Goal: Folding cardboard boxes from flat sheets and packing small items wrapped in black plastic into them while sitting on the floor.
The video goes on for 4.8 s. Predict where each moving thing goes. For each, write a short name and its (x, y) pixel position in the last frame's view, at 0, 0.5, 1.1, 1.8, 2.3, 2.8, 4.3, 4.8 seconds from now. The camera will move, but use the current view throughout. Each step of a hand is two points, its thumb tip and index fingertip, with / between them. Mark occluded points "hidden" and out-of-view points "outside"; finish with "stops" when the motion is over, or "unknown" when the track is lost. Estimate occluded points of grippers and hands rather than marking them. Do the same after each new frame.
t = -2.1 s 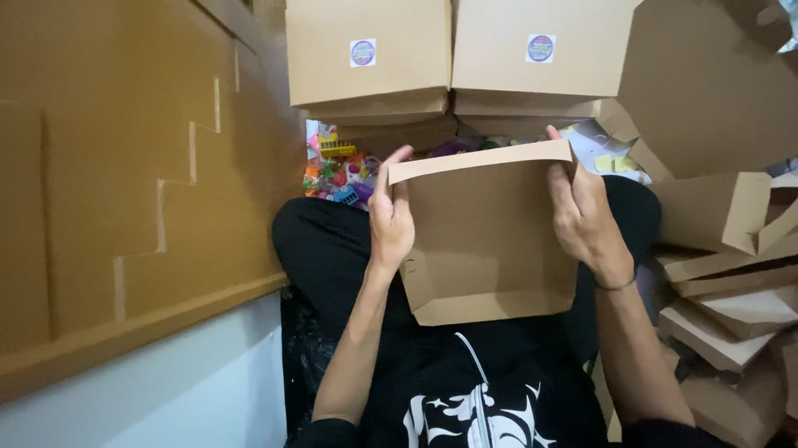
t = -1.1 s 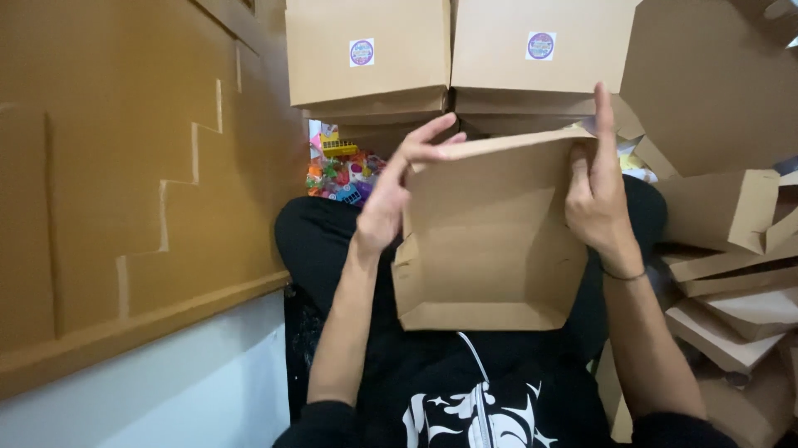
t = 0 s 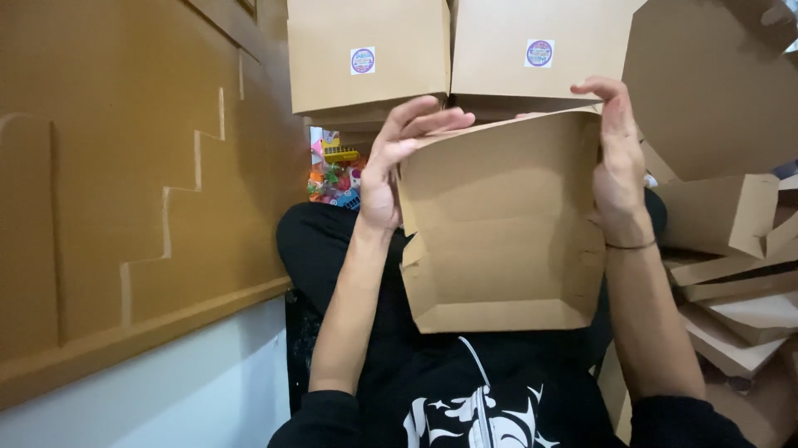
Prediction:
brown cardboard clamshell box: (501, 227) (495, 226) (494, 228) (471, 188) (493, 179) (496, 180) (484, 136) (487, 143)
left hand: (415, 147)/(434, 99) (401, 106)/(445, 141) (397, 105)/(453, 133) (412, 174)/(426, 164) (417, 196)/(428, 201) (429, 185)/(435, 208) (428, 215)/(443, 207) (444, 218)/(450, 215)
right hand: (619, 100)/(573, 94) (609, 114)/(552, 131) (602, 106)/(552, 124) (613, 139)/(536, 136) (560, 193)/(545, 203) (539, 177)/(549, 206) (534, 196)/(524, 187) (531, 208)/(524, 220)

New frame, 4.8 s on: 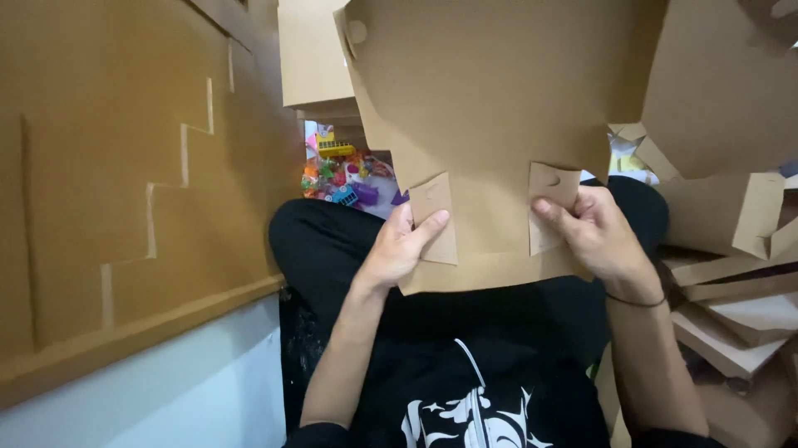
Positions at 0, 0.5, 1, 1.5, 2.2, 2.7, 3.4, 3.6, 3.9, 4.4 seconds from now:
brown cardboard clamshell box: (493, 137) (476, 132) (425, 126) (449, 127) (470, 242) (484, 207) (481, 270) (476, 274) (465, 267) (461, 260)
left hand: (447, 215)/(453, 212) (430, 214)/(436, 203) (392, 219)/(396, 183) (455, 255)/(459, 226) (456, 282)/(432, 253) (418, 145)/(420, 135) (340, 188)/(391, 161) (390, 176)/(396, 123) (418, 198)/(441, 167) (403, 167)/(412, 173)
right hand: (538, 206)/(530, 217) (548, 203)/(540, 215) (549, 209)/(539, 186) (575, 184)/(569, 174) (543, 203)/(502, 163) (565, 169)/(539, 86) (530, 208)/(510, 185) (538, 209)/(517, 198) (532, 190)/(516, 177) (611, 113)/(525, 146)

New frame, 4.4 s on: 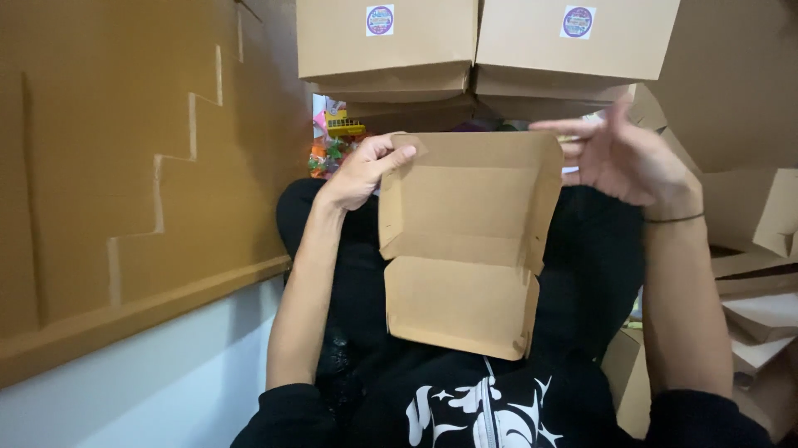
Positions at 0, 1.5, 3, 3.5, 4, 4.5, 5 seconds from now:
brown cardboard clamshell box: (464, 246) (462, 267) (463, 273) (456, 247) (466, 248) stops
left hand: (409, 151)/(417, 158) (397, 211)/(422, 209) (459, 220)/(462, 205) (511, 248)/(490, 222) (501, 200)/(497, 196) (505, 204)/(501, 203) (514, 213)/(506, 204)
right hand: (620, 99)/(532, 133) (557, 224)/(500, 220) (508, 211)/(513, 177) (536, 188)/(529, 180) (527, 194)/(523, 188) (518, 200)/(518, 192) (515, 206)/(512, 200)

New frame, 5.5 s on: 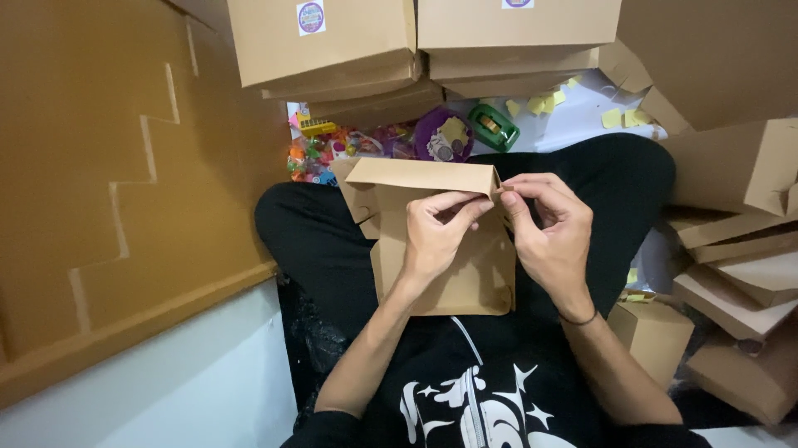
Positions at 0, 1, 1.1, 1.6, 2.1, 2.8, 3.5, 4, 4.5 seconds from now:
brown cardboard clamshell box: (436, 239) (426, 246) (424, 244) (454, 244) (434, 249) (431, 259) (435, 254) (436, 251) (440, 247)
left hand: (490, 206)/(487, 193) (492, 197)/(484, 192) (484, 202)/(485, 192) (376, 239)/(365, 229) (381, 201)/(372, 181) (403, 216)/(401, 202) (406, 216)/(404, 210) (409, 212)/(405, 211) (405, 218)/(406, 220)
right hand: (505, 193)/(499, 192) (483, 204)/(490, 187) (482, 205)/(489, 188) (553, 184)/(553, 170) (541, 200)/(560, 184) (408, 205)/(419, 203) (416, 209)/(422, 212) (419, 209)/(421, 210) (420, 225)/(422, 216)

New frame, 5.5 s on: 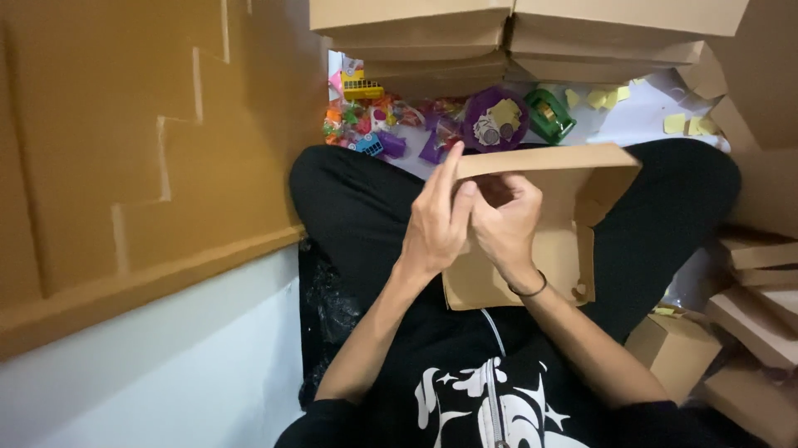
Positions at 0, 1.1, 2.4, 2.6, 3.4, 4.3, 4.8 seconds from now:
brown cardboard clamshell box: (530, 224) (502, 216) (493, 195) (485, 190) (476, 208) (535, 240) (481, 163)
left hand: (469, 183)/(462, 142) (433, 125)/(451, 123) (435, 211)/(444, 198) (430, 216)/(435, 204) (536, 195)/(529, 206) (481, 181)/(483, 174) (412, 183)/(404, 184)
right hand: (469, 182)/(469, 182) (590, 160)/(574, 151) (549, 219)/(555, 198) (546, 214)/(558, 185) (562, 203)/(565, 209) (555, 196)/(544, 191) (619, 203)/(627, 190)

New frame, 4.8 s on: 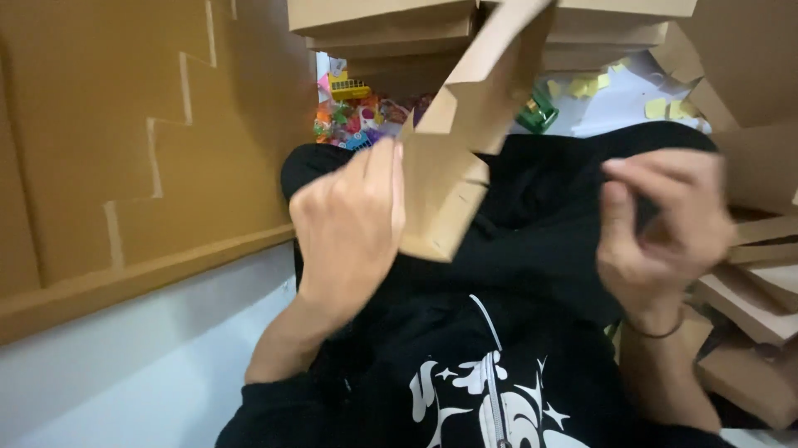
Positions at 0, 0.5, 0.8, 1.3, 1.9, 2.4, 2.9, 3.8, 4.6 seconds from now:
brown cardboard clamshell box: (464, 137) (487, 161) (467, 154) (434, 199) (446, 203) (439, 225) (445, 223) (442, 239) (441, 240)
left hand: (395, 158)/(388, 159) (405, 212)/(404, 206) (408, 204)/(397, 196) (538, 197)/(514, 190) (505, 213)/(506, 207) (479, 253)/(469, 227) (528, 232)/(500, 220) (506, 252)/(482, 227) (511, 240)/(494, 226)
right hand: (605, 178)/(612, 164) (586, 160)/(631, 138) (530, 169)/(533, 145) (509, 206)/(510, 184) (530, 218)/(533, 213) (539, 236)/(538, 233) (533, 224)/(534, 230) stops

